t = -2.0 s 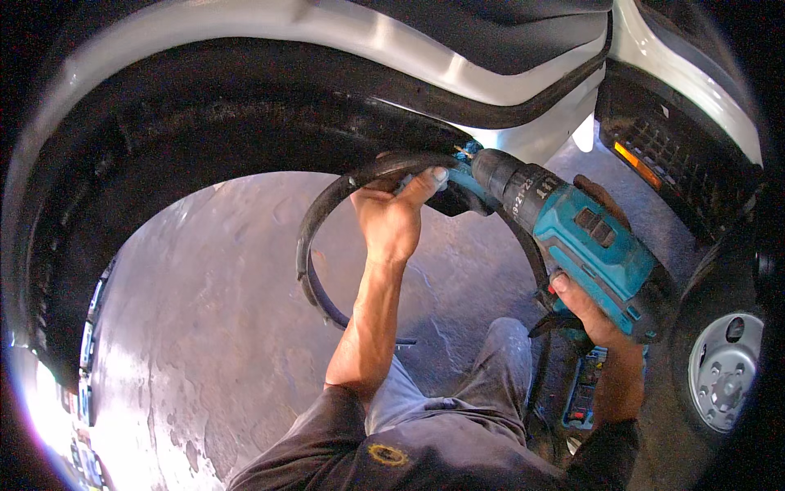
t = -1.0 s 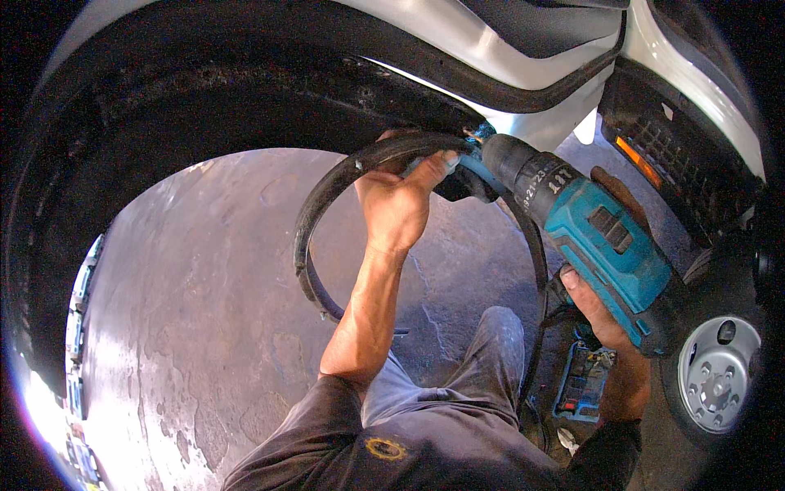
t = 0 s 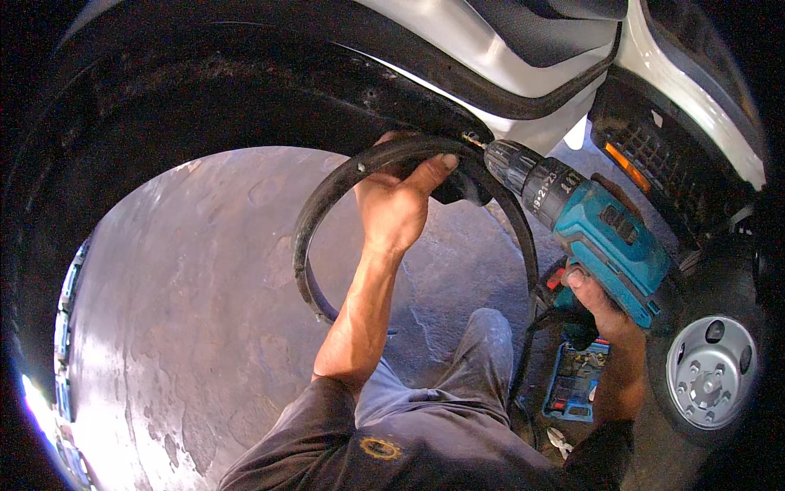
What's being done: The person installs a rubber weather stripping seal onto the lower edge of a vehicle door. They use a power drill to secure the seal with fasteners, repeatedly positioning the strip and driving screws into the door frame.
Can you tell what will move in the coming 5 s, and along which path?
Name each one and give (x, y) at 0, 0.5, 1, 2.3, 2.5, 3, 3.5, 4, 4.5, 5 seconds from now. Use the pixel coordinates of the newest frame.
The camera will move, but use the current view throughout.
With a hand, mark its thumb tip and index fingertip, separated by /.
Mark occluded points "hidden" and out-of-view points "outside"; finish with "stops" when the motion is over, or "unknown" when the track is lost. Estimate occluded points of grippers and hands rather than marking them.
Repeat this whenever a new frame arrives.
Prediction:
teal cordless drill: (595, 233) (598, 233) (605, 235) (587, 249) (593, 243) (600, 253) (598, 252) (595, 253) (596, 258) (593, 263)
black rubber seal strip: (439, 146) (444, 142) (445, 144) (445, 143) (445, 143) (444, 146) (446, 145) (444, 143) (446, 151) (490, 247)
left hand: (449, 159)/(437, 147) (450, 156)/(439, 146) (453, 158)/(444, 148) (452, 159)/(442, 146) (452, 159)/(442, 146) (456, 160)/(445, 151) (455, 161)/(445, 146) (453, 160)/(441, 145) (452, 165)/(443, 153) (494, 281)/(514, 226)
right hand: (565, 272)/(576, 220) (560, 277)/(583, 219) (574, 270)/(586, 231) (553, 288)/(591, 207) (554, 285)/(599, 203) (564, 282)/(619, 203) (565, 277)/(606, 198) (560, 281)/(594, 216) (562, 286)/(590, 234) (555, 277)/(593, 222)

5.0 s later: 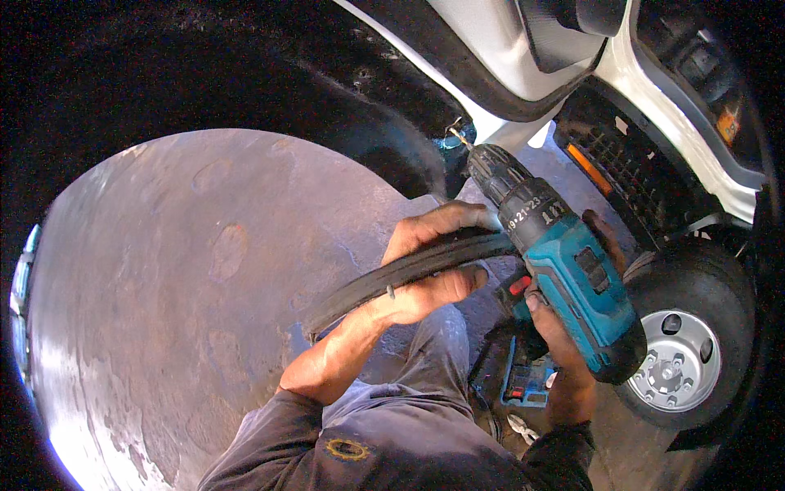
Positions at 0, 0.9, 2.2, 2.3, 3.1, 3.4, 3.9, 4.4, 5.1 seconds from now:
teal cordless drill: (569, 268) (574, 259) (575, 266) (574, 266) (580, 248) (556, 244) (599, 283) (565, 261) (542, 261)
black rubber seal strip: (466, 249) (478, 257) (467, 268) (467, 268) (467, 253) (445, 246) (449, 253) (392, 261) (390, 255)
left hand: (470, 284)/(492, 229) (530, 272)/(523, 243) (528, 273)/(514, 264) (527, 272)/(513, 264) (526, 253)/(521, 249) (499, 240)/(502, 223) (449, 240)/(458, 233) (353, 255)/(367, 256) (355, 258)/(367, 255)
right hand: (530, 279)/(571, 228) (534, 274)/(569, 222) (542, 280)/(585, 203) (541, 279)/(585, 201) (543, 293)/(564, 235) (532, 278)/(549, 228) (554, 324)/(563, 286) (534, 297)/(582, 209) (502, 301)/(556, 206)

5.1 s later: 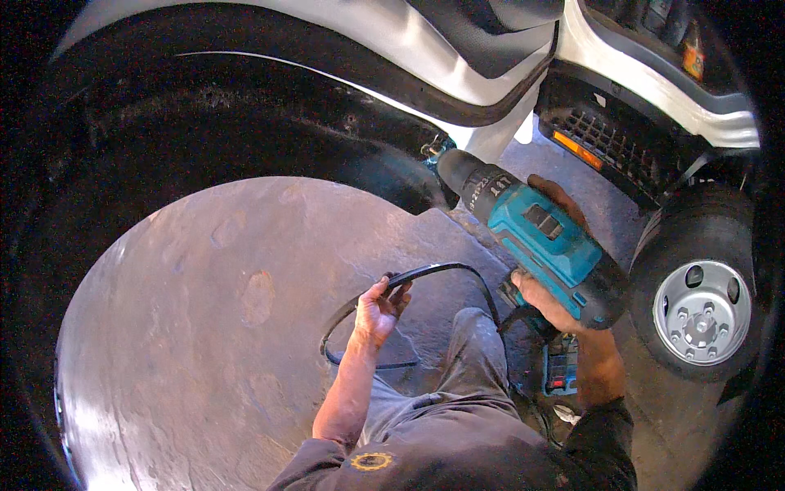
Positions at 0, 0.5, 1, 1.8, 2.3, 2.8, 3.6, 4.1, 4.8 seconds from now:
teal cordless drill: (536, 239) (553, 225) (528, 254) (562, 227) (530, 258) (616, 297) (513, 306) (510, 303) (529, 313)
black rubber seal strip: (412, 273) (413, 273) (411, 275) (412, 273) (413, 273) (406, 268) (376, 254) (355, 273) (372, 263)
left hand: (381, 281)/(391, 277) (387, 282)/(393, 277) (384, 282)/(392, 276) (381, 280)/(390, 277) (384, 279)/(392, 275) (381, 279)/(384, 270) (355, 259)/(358, 247) (337, 279)/(348, 276) (323, 281)/(325, 254)
right hand: (510, 283)/(536, 189) (533, 265)/(552, 181) (505, 268)/(533, 202) (549, 257)/(558, 197) (520, 274)/(529, 228) (592, 297)/(592, 277) (513, 319)/(507, 294) (510, 304)/(511, 291) (409, 277)/(402, 252)

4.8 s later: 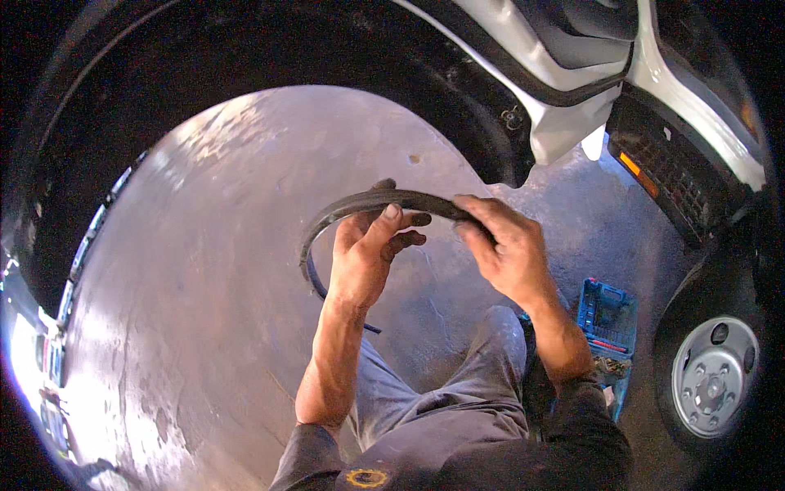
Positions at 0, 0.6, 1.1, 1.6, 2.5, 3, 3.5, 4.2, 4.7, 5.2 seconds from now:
teal cordless drill: (526, 322) (526, 322) (526, 322) (526, 322) (526, 322) (526, 322) (526, 322) (542, 312) (640, 295) (620, 204)
black rubber seal strip: (435, 205) (477, 131) (471, 122) (475, 125) (482, 128) (480, 132) (489, 139) stops
left hand: (389, 206)/(395, 190) (430, 102)/(429, 99) (425, 80)/(418, 86) (420, 76)/(416, 89) (422, 79)/(410, 88) (473, 125)/(464, 124) (483, 134)/(474, 128) stops
right hand: (465, 226)/(464, 201) (508, 186)/(519, 161) (491, 167)/(503, 144) (489, 164)/(509, 143) (497, 152)/(510, 140) (499, 145)/(511, 143) (527, 184)/(550, 168) (536, 337)/(550, 311) (615, 325)/(628, 297) (613, 243)/(615, 212)

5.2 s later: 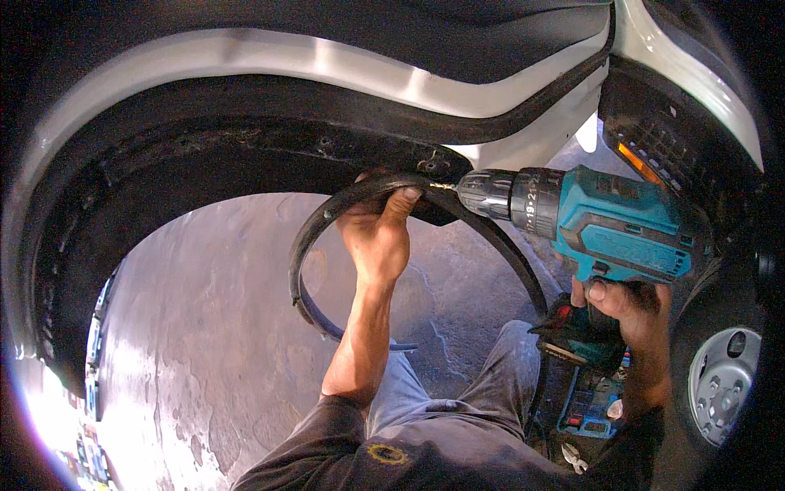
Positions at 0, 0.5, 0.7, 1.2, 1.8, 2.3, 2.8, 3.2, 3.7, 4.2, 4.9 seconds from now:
teal cordless drill: (604, 233) (605, 217) (605, 214) (647, 257) (463, 326) (436, 332) (458, 326) (460, 325) (449, 330) (463, 336) (514, 366)
black rubber seal strip: (427, 185) (426, 182) (425, 181) (412, 232) (387, 273) (381, 277) (385, 278) (384, 277) (388, 274) (396, 271) (410, 268)
left hand: (416, 187)/(403, 178) (416, 184)/(406, 176) (416, 183)/(407, 176) (397, 236)/(392, 219) (377, 279)/(380, 274) (379, 283)/(374, 278) (386, 286)/(375, 278) (384, 282)/(377, 276) (388, 279)/(382, 272) (398, 278)/(387, 268) (404, 275)/(403, 271)
right hand: (585, 296)/(595, 248) (587, 281)/(594, 233) (589, 280)/(588, 229) (591, 331)/(596, 290) (471, 375)/(465, 317) (450, 369)/(431, 313) (459, 366)/(446, 327) (470, 367)/(449, 320) (461, 364)/(441, 309) (474, 375)/(454, 311) (485, 408)/(490, 365)

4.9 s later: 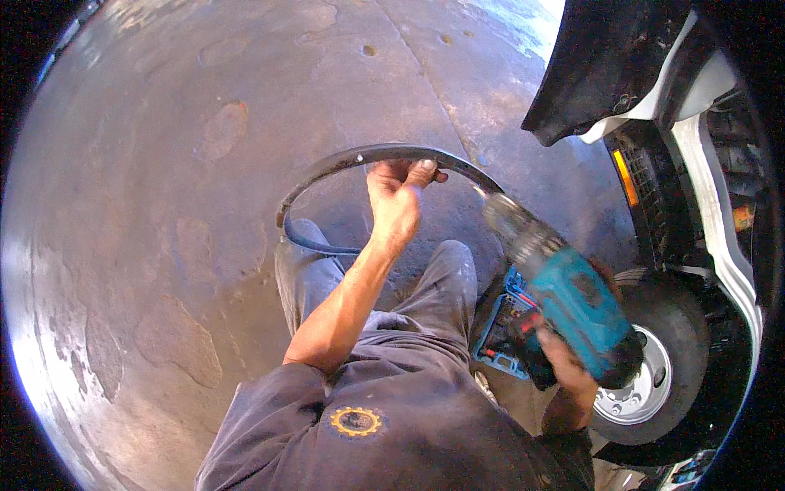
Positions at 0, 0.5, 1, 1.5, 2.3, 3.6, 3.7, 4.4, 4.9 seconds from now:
teal cordless drill: (567, 295) (523, 254) (526, 274) (509, 244) (490, 273) stops
black rubber seal strip: (442, 158) (474, 195) (457, 277) (420, 283) (356, 372) (426, 223) (424, 224) (398, 206) (400, 206)
small silver screw: hidden hidden hidden hidden hidden (429, 225) (428, 224) (401, 213) (407, 205)
left hand: (429, 162)/(430, 158) (371, 139)/(379, 133) (443, 167)/(448, 165) (372, 121)/(377, 107) (374, 225)/(379, 225) (407, 199)/(412, 200) (407, 200)/(410, 201) (380, 194)/(376, 197) (379, 189)/(378, 186)
right hand: (537, 331)/(554, 290) (512, 261)/(529, 243) (510, 284)/(519, 270) (502, 254)/(512, 231) (464, 334)/(469, 335) (447, 223)/(445, 212) (444, 224)/(441, 213) (421, 217)/(427, 206) (424, 203)/(432, 190)

